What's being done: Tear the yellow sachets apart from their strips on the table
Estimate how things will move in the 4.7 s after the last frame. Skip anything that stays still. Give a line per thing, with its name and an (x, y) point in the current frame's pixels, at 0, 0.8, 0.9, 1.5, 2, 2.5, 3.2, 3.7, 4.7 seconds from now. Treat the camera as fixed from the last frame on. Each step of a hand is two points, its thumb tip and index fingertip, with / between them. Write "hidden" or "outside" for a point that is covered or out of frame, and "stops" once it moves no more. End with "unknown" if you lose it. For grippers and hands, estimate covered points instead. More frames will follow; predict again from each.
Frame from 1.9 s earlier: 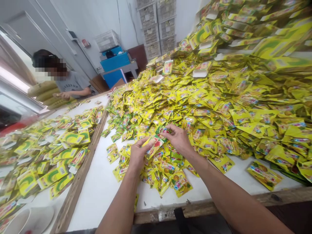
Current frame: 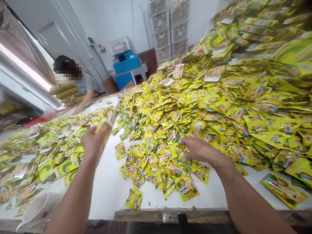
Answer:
small yellow carton with red fruit picture: (167, 82) (167, 82) (167, 82) (167, 82) (167, 82) (167, 82) (164, 84) (167, 98) (158, 148)
yellow sachet: hidden hidden (148, 138) (155, 136) (162, 137) hidden hidden hidden hidden
small green sachet: hidden (176, 136) (176, 136) (174, 135) (170, 134) (172, 135) (173, 133) (178, 129) (173, 132)
right hand: (182, 157)/(181, 147) (174, 134)/(184, 139) (175, 133)/(185, 138) (171, 133)/(178, 137) (168, 136)/(168, 138) (171, 135)/(169, 132) (172, 133)/(170, 131) (177, 129)/(175, 126) (173, 131)/(176, 129)

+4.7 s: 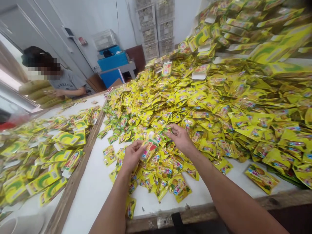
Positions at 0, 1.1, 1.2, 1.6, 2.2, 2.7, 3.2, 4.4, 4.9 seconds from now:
small yellow carton with red fruit picture: (149, 150) (151, 151) (150, 151) (147, 151) (150, 151) (150, 156) hidden hidden hidden
left hand: (148, 145)/(147, 144) (150, 146)/(148, 145) (149, 146)/(148, 145) (146, 144)/(145, 144) (149, 144)/(148, 143) (155, 149)/(151, 144) unknown
right hand: (163, 131)/(167, 128) (161, 133)/(165, 133) (161, 133)/(165, 133) (159, 135)/(164, 135) (156, 139)/(157, 140) (153, 147)/(153, 142) (175, 133)/(169, 126) (149, 86)/(158, 86) (134, 109)/(143, 102)

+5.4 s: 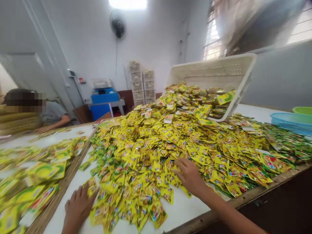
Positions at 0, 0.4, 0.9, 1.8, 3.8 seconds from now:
right hand: (173, 169)/(171, 163) (183, 195)/(184, 185) (184, 195)/(185, 192) (186, 195)/(186, 191) (182, 122)/(181, 123)

